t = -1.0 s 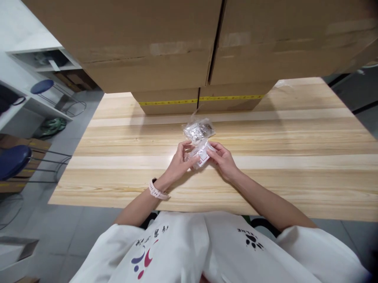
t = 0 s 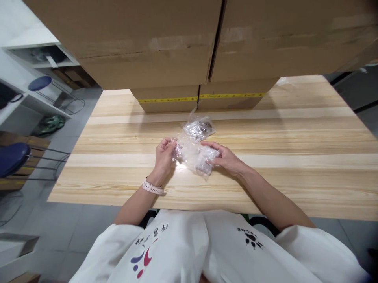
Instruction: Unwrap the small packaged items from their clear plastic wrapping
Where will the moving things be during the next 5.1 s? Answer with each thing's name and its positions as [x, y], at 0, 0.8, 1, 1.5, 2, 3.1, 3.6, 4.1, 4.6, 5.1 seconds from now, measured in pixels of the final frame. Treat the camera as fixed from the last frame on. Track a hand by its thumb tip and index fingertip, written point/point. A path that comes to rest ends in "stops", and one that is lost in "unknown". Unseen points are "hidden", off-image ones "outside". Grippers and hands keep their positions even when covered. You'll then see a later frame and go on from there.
small red and white box: [205, 161] [194, 161] [200, 156] [202, 154] [202, 156] [205, 156] [206, 157] [207, 160] [209, 161] [215, 161]
clear plastic wrap sheet: [194, 156] [193, 157] [203, 158] [206, 153] [212, 160] [217, 165] [211, 172] [214, 173] [219, 167] [220, 167]
left hand: [180, 140]/[174, 143] [165, 134]/[161, 140] [169, 136]/[165, 141] [176, 143]/[172, 136] [201, 163]/[199, 157] [198, 163]/[197, 166] [203, 168]/[206, 165] [207, 167]/[210, 166] [207, 168]/[210, 169] [204, 164]/[208, 162]
right hand: [204, 162]/[200, 145] [213, 167]/[214, 163] [232, 160]/[235, 163] [241, 138]/[238, 132] [229, 146]/[229, 150] [208, 200]/[199, 197] [216, 151]/[209, 144] [225, 141]/[224, 142] [230, 141]/[233, 129] [223, 153]/[220, 148]

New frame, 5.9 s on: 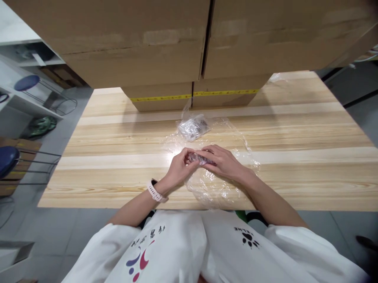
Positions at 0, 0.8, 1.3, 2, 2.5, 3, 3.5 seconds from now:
small red and white box: [201, 159] [221, 149] [212, 156] [209, 157] [209, 157] [213, 165] [263, 148]
clear plastic wrap sheet: [216, 164] [208, 164] [208, 164] [206, 163] [203, 164] [207, 166] [221, 183]
left hand: [201, 161]/[197, 153] [182, 173]/[187, 153] [179, 150]/[173, 156] [174, 145]/[169, 142] [165, 155]/[162, 144] [184, 166]/[181, 153] [217, 176]/[210, 180]
right hand: [201, 164]/[192, 153] [216, 151]/[211, 143] [207, 158]/[200, 151] [204, 161]/[196, 154] [204, 161]/[197, 154] [208, 167]/[201, 161] [255, 156]/[261, 141]

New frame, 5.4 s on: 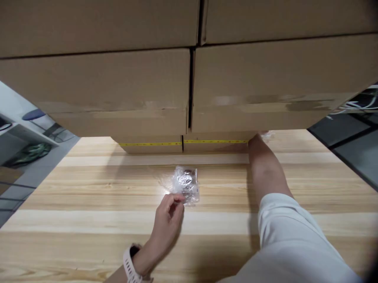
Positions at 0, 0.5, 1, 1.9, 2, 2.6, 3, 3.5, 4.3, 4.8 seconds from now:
small brown and silver item: [188, 184] [188, 184] [188, 184] [191, 208] [190, 209] [191, 197] [187, 212] [178, 189] [183, 211] [186, 207]
clear plastic wrap sheet: [185, 186] [185, 185] [181, 188] [191, 205] [192, 207] [183, 197] [181, 214] [194, 190] [198, 213] [195, 217]
left hand: [182, 203]/[185, 201] [181, 203]/[187, 205] [180, 206]/[187, 207] [194, 239]/[180, 190] [193, 233]/[184, 197] [155, 191]/[155, 194] [176, 216]/[168, 202] [141, 187]/[131, 178] [176, 217]/[178, 198] [163, 199]/[164, 199]

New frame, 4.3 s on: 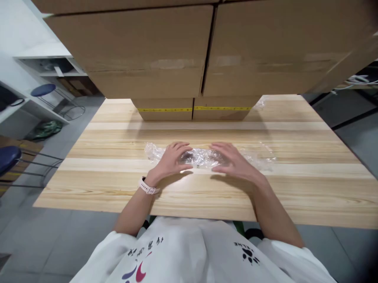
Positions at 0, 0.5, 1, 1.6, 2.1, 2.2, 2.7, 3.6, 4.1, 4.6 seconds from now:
small brown and silver item: [194, 157] [196, 157] [195, 154] [194, 157] [209, 155] stops
clear plastic wrap sheet: [206, 157] [203, 161] [205, 159] [204, 160] [211, 166] [212, 167] [208, 167] [207, 161] [211, 163] [209, 155]
left hand: [189, 161]/[190, 149] [178, 150]/[178, 151] [190, 168]/[190, 166] [188, 171]/[189, 175] [194, 179]/[190, 184] [194, 183]/[190, 188] [179, 165]/[179, 150] [171, 155]/[177, 147] [203, 173]/[206, 158] [197, 104]/[199, 103]
right hand: [216, 163]/[212, 148] [226, 150]/[224, 150] [209, 171]/[207, 167] [206, 163]/[202, 157] [222, 147]/[220, 151] [225, 146]/[223, 145] [215, 168]/[212, 149] [235, 140]/[238, 142] [234, 154]/[230, 143] [240, 142]/[239, 145]

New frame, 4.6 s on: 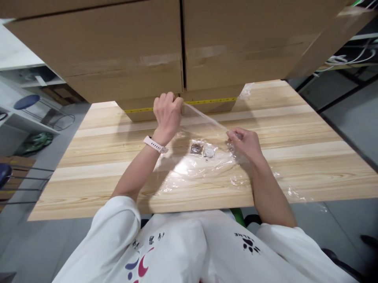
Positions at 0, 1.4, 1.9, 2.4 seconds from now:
small brown and silver item: [203, 149] [205, 150] [204, 145] [238, 144]
clear plastic wrap sheet: [200, 149] [207, 145] stops
left hand: [180, 100]/[183, 99] [196, 152]/[203, 147] [204, 148]/[204, 150] [206, 169]/[206, 152]
right hand: [228, 133]/[227, 137] [207, 158]/[202, 139] [207, 156]/[207, 151] [240, 147]/[243, 143]

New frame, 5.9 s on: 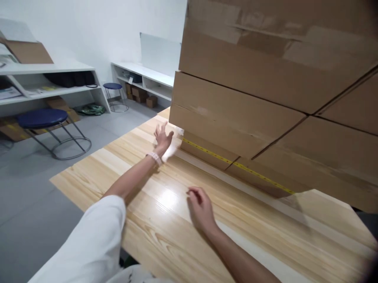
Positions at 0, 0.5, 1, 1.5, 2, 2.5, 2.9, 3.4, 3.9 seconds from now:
small dark and silver item: hidden hidden [173, 137] [171, 194] [174, 205] [175, 207] [199, 210] [230, 214] [239, 211]
clear plastic wrap sheet: hidden hidden [174, 137] [173, 191] [174, 201] [191, 197] [215, 195] [239, 217] [242, 214]
right hand: [191, 194]/[188, 192] [150, 199]/[151, 195] [148, 192]/[146, 189] [173, 197]/[168, 195] [172, 220]/[183, 191] [225, 196]/[221, 199] [229, 206]/[229, 201] [265, 225]/[263, 221] unknown

